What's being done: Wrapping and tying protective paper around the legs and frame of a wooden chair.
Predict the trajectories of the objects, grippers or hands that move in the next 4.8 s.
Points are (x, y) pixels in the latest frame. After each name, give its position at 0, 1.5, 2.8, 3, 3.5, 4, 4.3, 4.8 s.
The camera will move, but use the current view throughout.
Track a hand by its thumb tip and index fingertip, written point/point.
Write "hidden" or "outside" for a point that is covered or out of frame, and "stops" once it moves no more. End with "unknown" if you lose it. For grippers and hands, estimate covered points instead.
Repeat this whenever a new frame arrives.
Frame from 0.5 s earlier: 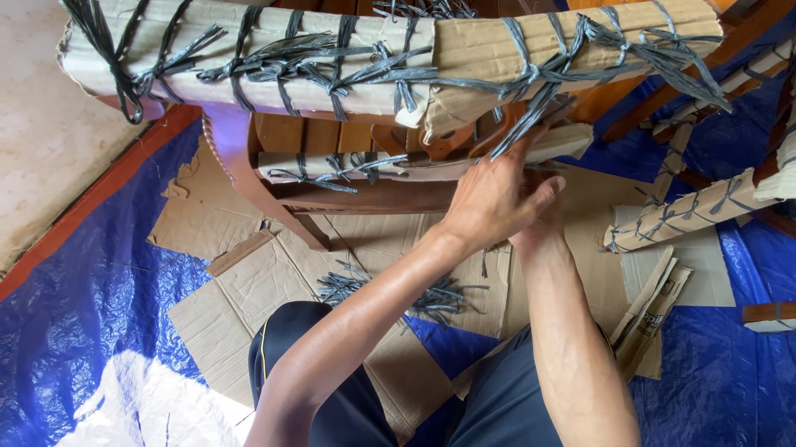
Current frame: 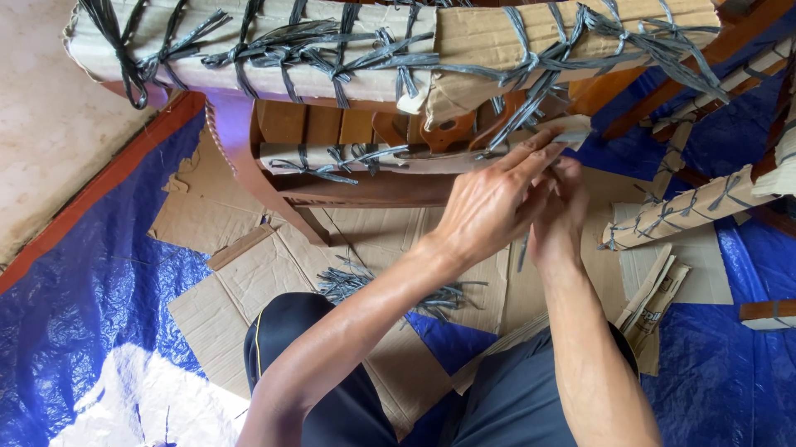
grey plastic raffia string: (524, 246) (599, 151) (577, 172) (570, 164) (559, 185) (571, 179) (569, 181) (532, 137)
left hand: (543, 193)/(555, 139) (528, 197)/(545, 154) (503, 159)/(541, 125) (515, 166)/(547, 135) (532, 172)/(536, 141) (552, 159)/(550, 123) (544, 148)/(546, 129) (535, 138)/(537, 104)
right hand: (544, 167)/(542, 158) (580, 148)/(583, 137) (546, 160)/(547, 154) (545, 158)/(558, 153) (544, 155)/(561, 160) (557, 160)/(568, 167) (553, 165)/(556, 167) (565, 165)/(568, 154)

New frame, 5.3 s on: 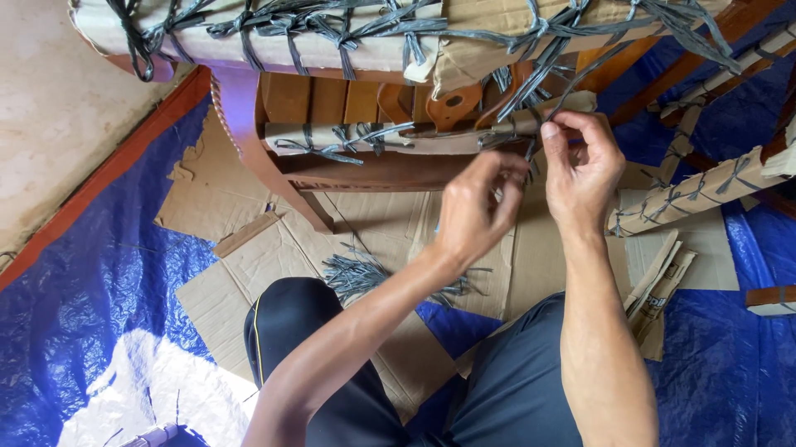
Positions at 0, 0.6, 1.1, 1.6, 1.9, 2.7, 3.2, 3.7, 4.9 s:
grey plastic raffia string: (555, 114) (555, 116) (550, 128) (562, 153) (579, 140) (579, 158) (580, 157) (573, 157) (547, 140)
left hand: (513, 175)/(522, 157) (516, 164)/(512, 173) (536, 172)/(524, 166) (567, 156)/(555, 139) (547, 166)/(546, 130) (510, 152)/(528, 124) (520, 158)/(538, 121) (529, 158)/(533, 136) (542, 156)/(532, 118)
right hand: (548, 126)/(551, 118) (557, 112)/(564, 120) (554, 127)/(560, 122) (548, 150)/(550, 145) (557, 149)/(549, 164) (565, 146)/(563, 143) (568, 145)/(566, 141) (546, 153)/(561, 144) (555, 137)/(567, 136)

